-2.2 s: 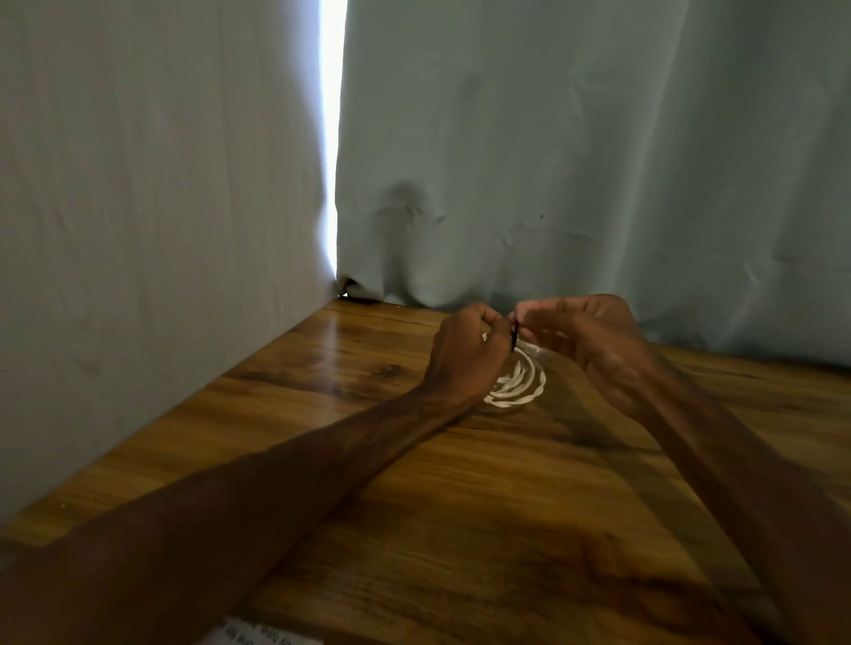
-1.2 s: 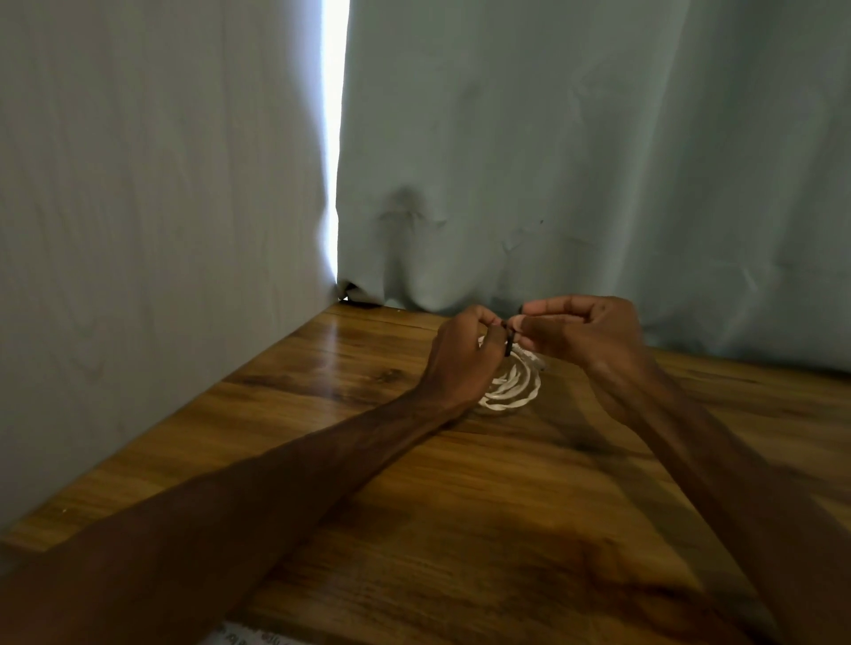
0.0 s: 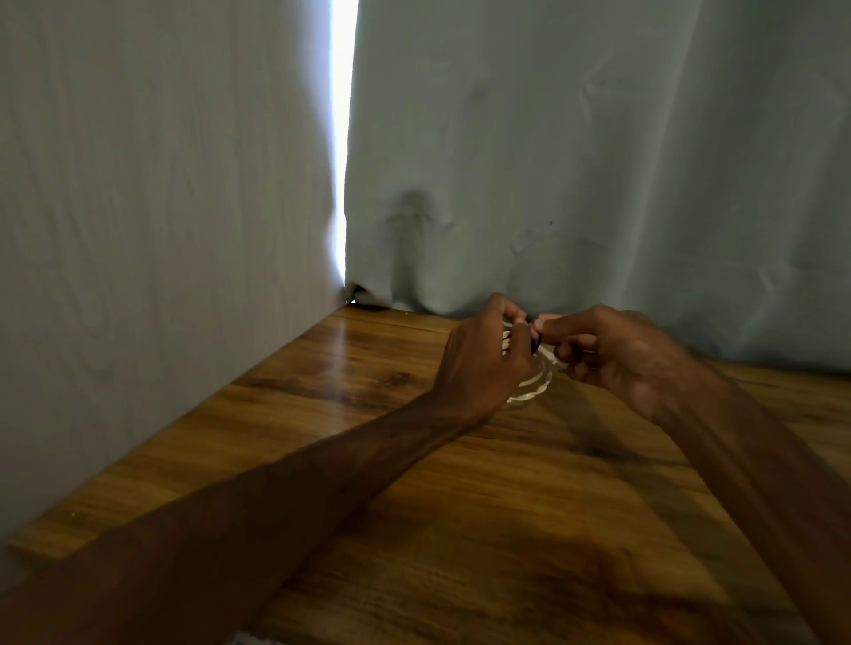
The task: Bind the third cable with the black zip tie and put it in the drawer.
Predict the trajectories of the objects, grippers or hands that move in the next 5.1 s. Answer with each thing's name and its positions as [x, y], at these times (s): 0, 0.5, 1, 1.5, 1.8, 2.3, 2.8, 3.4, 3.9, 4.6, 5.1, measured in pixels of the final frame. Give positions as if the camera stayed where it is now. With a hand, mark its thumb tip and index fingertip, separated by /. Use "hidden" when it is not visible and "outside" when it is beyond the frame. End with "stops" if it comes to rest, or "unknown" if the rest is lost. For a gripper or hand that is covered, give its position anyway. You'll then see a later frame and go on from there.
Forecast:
coiled white cable: [525, 371] [528, 370] [533, 371] [538, 370] [532, 379] [544, 387] [535, 393] [542, 397] [552, 410] [535, 394] [525, 383]
black zip tie: [535, 336] [538, 339] [542, 347] [548, 346] [546, 349] [555, 339] [543, 349] [549, 351] [549, 364] [541, 351] [528, 349]
left hand: [520, 318]/[521, 321] [526, 318]/[523, 323] [534, 334]/[529, 335] [541, 335]/[539, 339] [541, 333]/[542, 343] [550, 349]/[544, 374] [542, 364]/[537, 383] [547, 369]/[536, 390] [547, 378]/[528, 407] [539, 368]/[532, 380] [524, 356]/[514, 363]
right hand: [538, 331]/[538, 326] [540, 331]/[542, 326] [550, 338]/[543, 328] [558, 340]/[550, 339] [561, 335]/[551, 333] [573, 322]/[559, 327] [555, 324]/[548, 326] [564, 324]/[555, 328] [558, 330]/[550, 330] [559, 316]/[552, 308] [552, 334]/[543, 336]

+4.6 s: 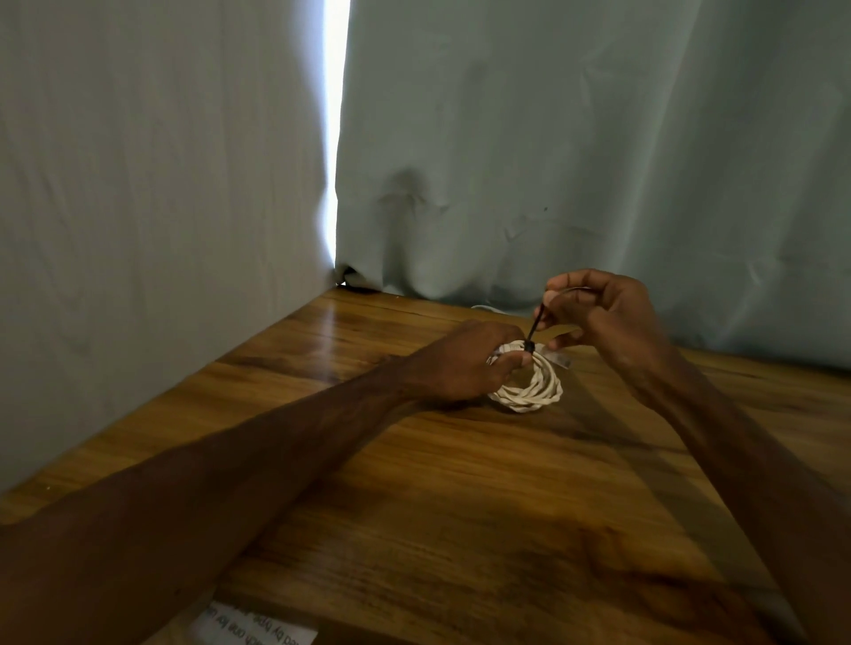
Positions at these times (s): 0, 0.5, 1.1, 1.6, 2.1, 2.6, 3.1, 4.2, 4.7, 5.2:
left hand: [530, 351]/[522, 363] [515, 340]/[505, 347] [521, 340]/[513, 340] [532, 348]/[521, 349] [535, 348]/[529, 347] [536, 345]/[532, 348] [533, 342]/[531, 344] [527, 353]/[517, 366] [530, 353]/[525, 363] [530, 357]/[524, 370]
right hand: [552, 300]/[545, 292] [545, 318]/[535, 319] [559, 312]/[536, 317] [558, 320]/[549, 313] [544, 318]/[542, 309] [535, 312]/[536, 304] [533, 312]/[535, 303] [526, 323]/[525, 306] [533, 320]/[528, 315] [533, 329]/[529, 319]

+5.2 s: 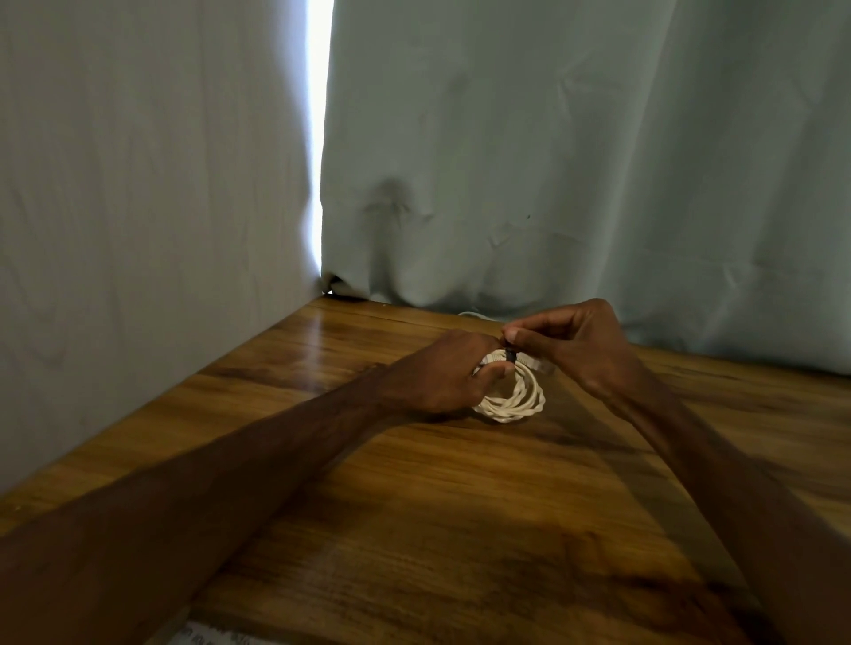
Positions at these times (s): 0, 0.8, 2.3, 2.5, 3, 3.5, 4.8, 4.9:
coiled white cable: [509, 388] [497, 370] outside outside hidden hidden hidden hidden
black zip tie: [511, 351] [498, 334] outside outside hidden hidden hidden hidden
left hand: [513, 363]/[508, 376] [498, 342]/[500, 343] outside outside unknown
right hand: [515, 336]/[511, 325] [509, 350]/[500, 345] outside unknown

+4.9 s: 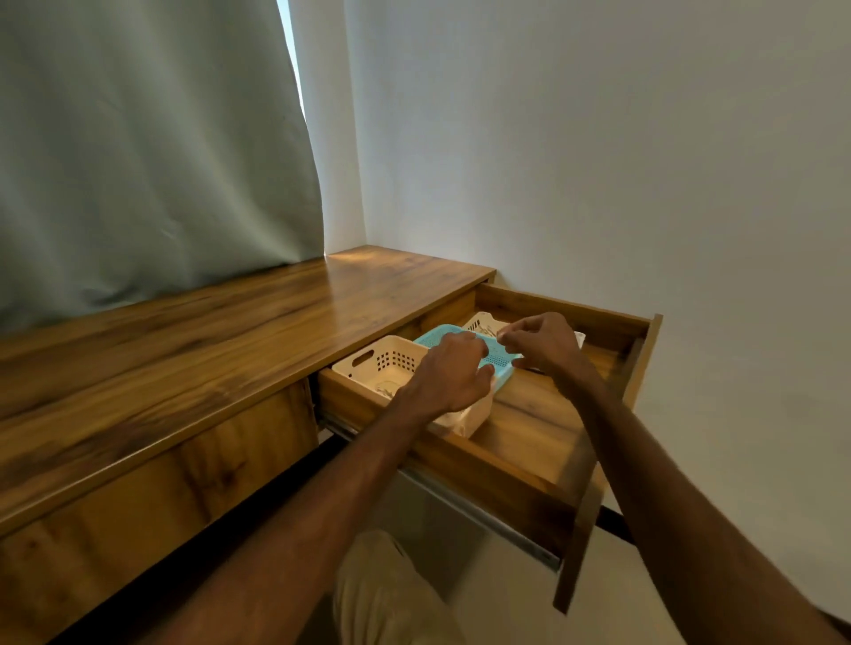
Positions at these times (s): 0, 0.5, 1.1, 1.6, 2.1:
wooden drawer: [505, 399] [502, 394] [474, 374] [435, 351] [417, 345]
left hand: [494, 368]/[487, 348] [584, 540]/[580, 522] [487, 466]/[477, 419] [385, 389]/[323, 321] [331, 370]/[301, 351]
right hand: [502, 337]/[500, 342] [573, 445]/[613, 445] [498, 413]/[518, 400] [396, 377]/[414, 359] [352, 367]/[369, 347]

